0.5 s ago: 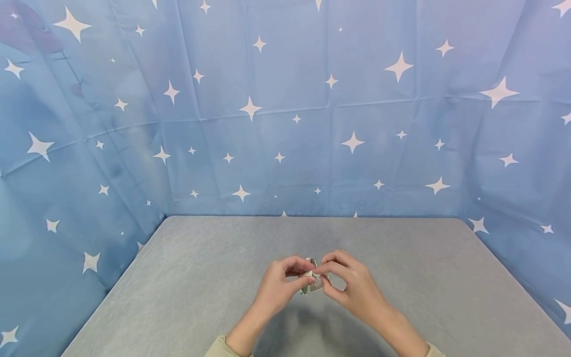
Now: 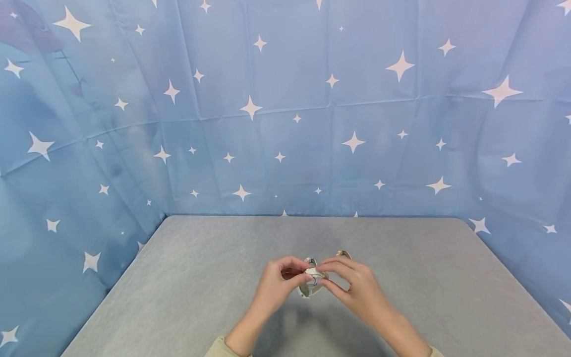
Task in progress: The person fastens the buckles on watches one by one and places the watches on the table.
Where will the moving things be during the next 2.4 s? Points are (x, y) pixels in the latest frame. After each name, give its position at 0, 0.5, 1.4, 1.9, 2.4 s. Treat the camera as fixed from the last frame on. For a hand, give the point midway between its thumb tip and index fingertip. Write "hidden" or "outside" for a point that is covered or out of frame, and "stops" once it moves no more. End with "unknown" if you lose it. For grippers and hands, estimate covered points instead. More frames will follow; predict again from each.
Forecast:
white wristwatch: (311, 283) (312, 285) (308, 268) (309, 263) (302, 258)
left hand: (321, 273) (320, 271) (309, 256) (312, 259) (306, 255)
right hand: (325, 277) (324, 273) (320, 265) (320, 258) (325, 253)

